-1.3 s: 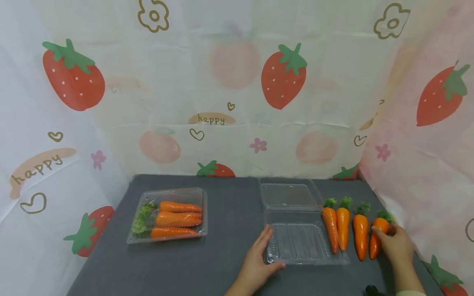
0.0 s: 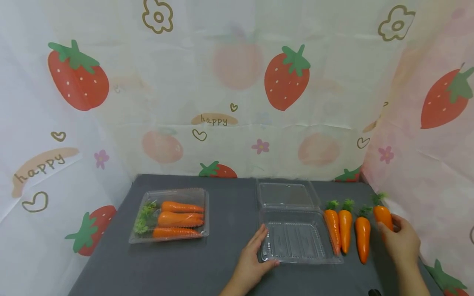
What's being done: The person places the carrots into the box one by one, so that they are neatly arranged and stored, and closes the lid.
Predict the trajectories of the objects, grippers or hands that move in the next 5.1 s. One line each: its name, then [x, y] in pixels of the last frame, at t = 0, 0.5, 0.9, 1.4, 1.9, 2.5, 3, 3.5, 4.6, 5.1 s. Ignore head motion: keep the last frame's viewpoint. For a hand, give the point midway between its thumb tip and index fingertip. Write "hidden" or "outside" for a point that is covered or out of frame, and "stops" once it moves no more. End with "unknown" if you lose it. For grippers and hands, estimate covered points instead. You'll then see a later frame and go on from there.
orange carrot with green top: [384, 220] [369, 215] [356, 213] [337, 216] [316, 219] [299, 224] [294, 228] [292, 234] [290, 248] [290, 248]
right hand: [373, 212] [356, 208] [344, 207] [327, 210] [309, 214] [294, 219] [288, 222] [285, 227] [282, 240] [282, 238]

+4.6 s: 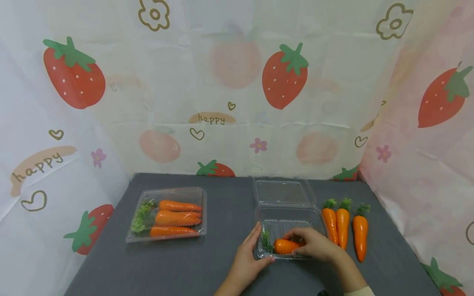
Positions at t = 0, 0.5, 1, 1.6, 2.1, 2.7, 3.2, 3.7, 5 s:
right hand: [280, 239] [280, 237] [283, 227] [303, 213] [326, 207] [341, 207] [352, 213] [352, 218] [355, 224]

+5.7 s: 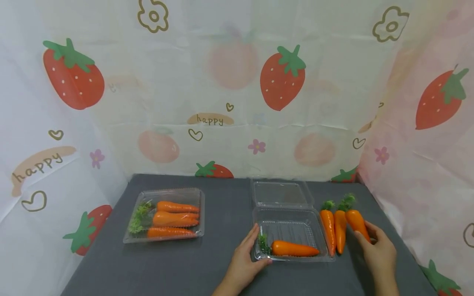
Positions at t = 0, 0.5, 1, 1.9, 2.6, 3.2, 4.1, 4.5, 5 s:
orange carrot with green top: [357, 224] [342, 217] [324, 213] [297, 214] [286, 222] [285, 233] [284, 236] stops
right hand: [349, 220] [334, 212] [318, 209] [293, 210] [282, 217] [280, 226] stops

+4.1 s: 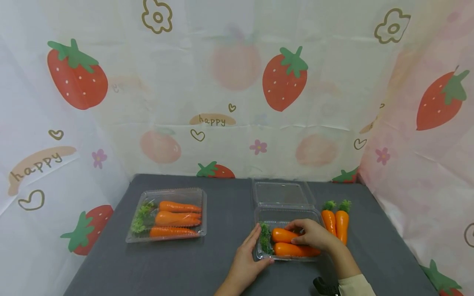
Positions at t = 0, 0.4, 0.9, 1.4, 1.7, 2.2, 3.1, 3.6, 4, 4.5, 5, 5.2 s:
right hand: [280, 230] [280, 230] [280, 227] [283, 219] [287, 216] [292, 215] [314, 207] [330, 209] [336, 213] [335, 217] stops

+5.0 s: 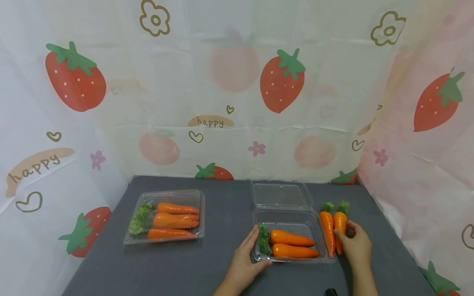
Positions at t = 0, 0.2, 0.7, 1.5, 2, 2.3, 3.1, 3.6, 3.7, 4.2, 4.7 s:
light orange carrot with green top: [340, 228] [341, 228] [341, 223] [342, 221] [343, 219] [341, 217] [334, 213] [320, 211] [316, 210] [306, 208] [298, 212]
right hand: [333, 221] [333, 222] [334, 223] [337, 222] [338, 219] [337, 217] [329, 212] [317, 209] [314, 209] [305, 206] [296, 208]

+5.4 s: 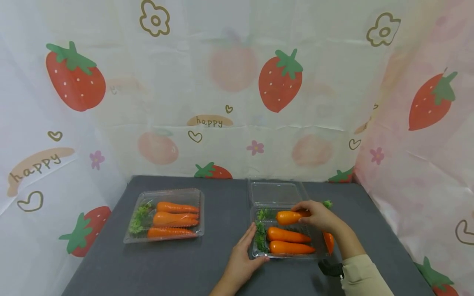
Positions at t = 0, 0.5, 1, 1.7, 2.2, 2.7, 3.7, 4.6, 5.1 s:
light orange carrot with green top: [290, 218] [285, 220] [283, 220] stops
right hand: [288, 211] [284, 213] [281, 213] [280, 214] [279, 216] [278, 217] [280, 213] [294, 207] [306, 208]

